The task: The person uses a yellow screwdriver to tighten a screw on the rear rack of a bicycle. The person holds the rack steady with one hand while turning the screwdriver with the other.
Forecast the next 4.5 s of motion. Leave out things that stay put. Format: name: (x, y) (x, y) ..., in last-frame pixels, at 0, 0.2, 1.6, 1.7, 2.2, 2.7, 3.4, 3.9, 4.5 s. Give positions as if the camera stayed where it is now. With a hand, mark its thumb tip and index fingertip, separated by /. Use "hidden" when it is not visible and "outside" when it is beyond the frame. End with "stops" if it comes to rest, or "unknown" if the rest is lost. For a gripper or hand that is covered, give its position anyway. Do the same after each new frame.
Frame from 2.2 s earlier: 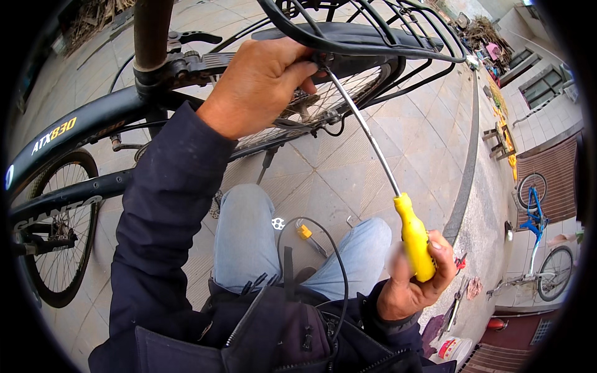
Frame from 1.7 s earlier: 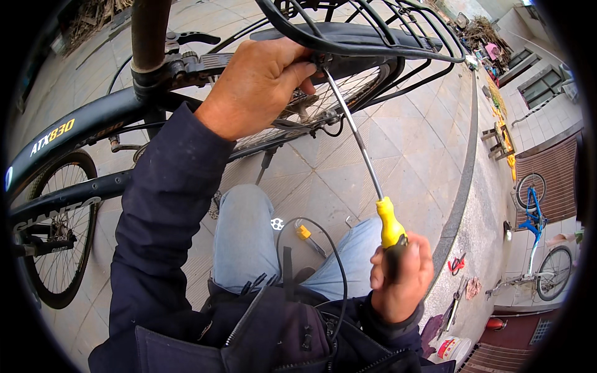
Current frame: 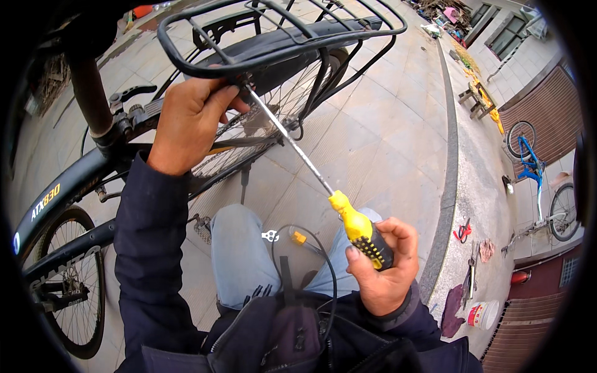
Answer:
right hand: (349, 252)/(378, 225) (355, 247)/(365, 228) (369, 231)/(350, 232) (356, 238)/(350, 228) (362, 238)/(341, 233) (349, 247)/(353, 225) (356, 235)/(347, 226) (344, 243)/(357, 217) (361, 231)/(350, 216)

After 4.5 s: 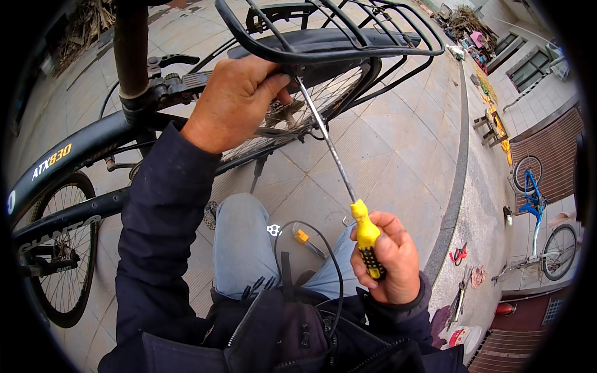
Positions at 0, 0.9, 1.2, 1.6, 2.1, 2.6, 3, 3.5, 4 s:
yellow-handled screwdriver: (358, 208) (360, 209) (364, 209) (361, 210) (364, 210) (359, 211) (359, 211) (358, 210) (374, 203)
left hand: (282, 76)/(294, 72) (288, 77)/(298, 72) (287, 79)/(298, 70) (285, 79)/(299, 67) (291, 81)/(294, 73) (290, 87)/(293, 80) (305, 85)/(298, 83) (299, 81)/(295, 75) (287, 83)/(294, 73)
right hand: (382, 236)/(370, 221) (365, 246)/(372, 219) (389, 228)/(368, 224) (379, 236)/(366, 219) (393, 221)/(365, 216) (389, 218)/(357, 220) (391, 223)/(361, 220) (358, 272)/(379, 214) (374, 250)/(407, 231)

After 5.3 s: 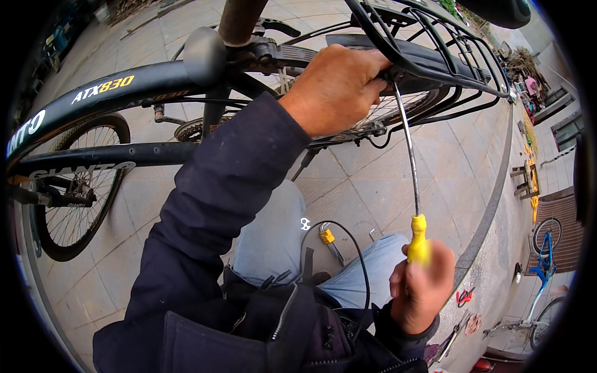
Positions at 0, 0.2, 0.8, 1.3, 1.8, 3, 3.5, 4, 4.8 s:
yellow-handled screwdriver: (419, 222) (420, 222) (420, 222) (417, 223) (415, 221) (407, 223) (410, 223) (409, 224) (398, 224)
right hand: (415, 265)/(425, 243) (438, 256)/(414, 246) (437, 254)/(419, 241) (411, 258)/(421, 239) (418, 257)/(424, 232) (413, 255)/(403, 232) (427, 250)/(400, 240) (424, 251)/(401, 239) (409, 255)/(388, 242)

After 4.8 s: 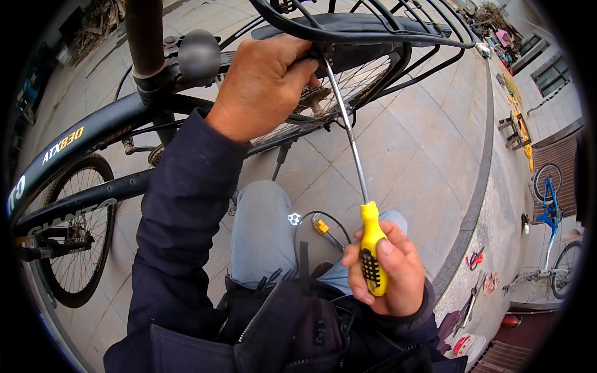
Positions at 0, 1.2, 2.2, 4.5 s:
right hand: (387, 241)/(362, 230) (368, 253)/(370, 224) (381, 247)/(372, 220) (392, 245)/(371, 222)

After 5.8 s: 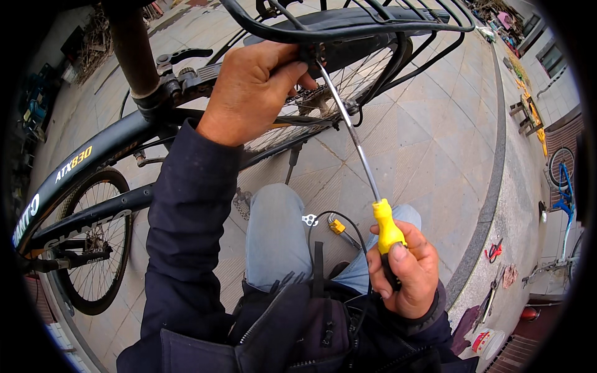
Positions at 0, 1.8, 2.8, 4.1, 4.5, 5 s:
yellow-handled screwdriver: hidden (378, 206) (377, 209) (356, 208) (355, 208) (350, 209)
left hand: (296, 68)/(312, 59) (297, 67)/(312, 57) (303, 64)/(317, 54) (290, 62)/(303, 43) stops

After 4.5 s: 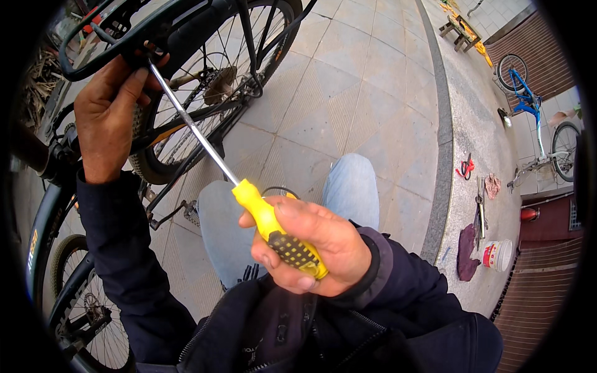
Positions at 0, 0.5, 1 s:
yellow-handled screwdriver: (243, 190) (239, 193) (255, 219)
right hand: (280, 204)/(245, 222) (274, 209)/(241, 225) (287, 230)/(260, 244)

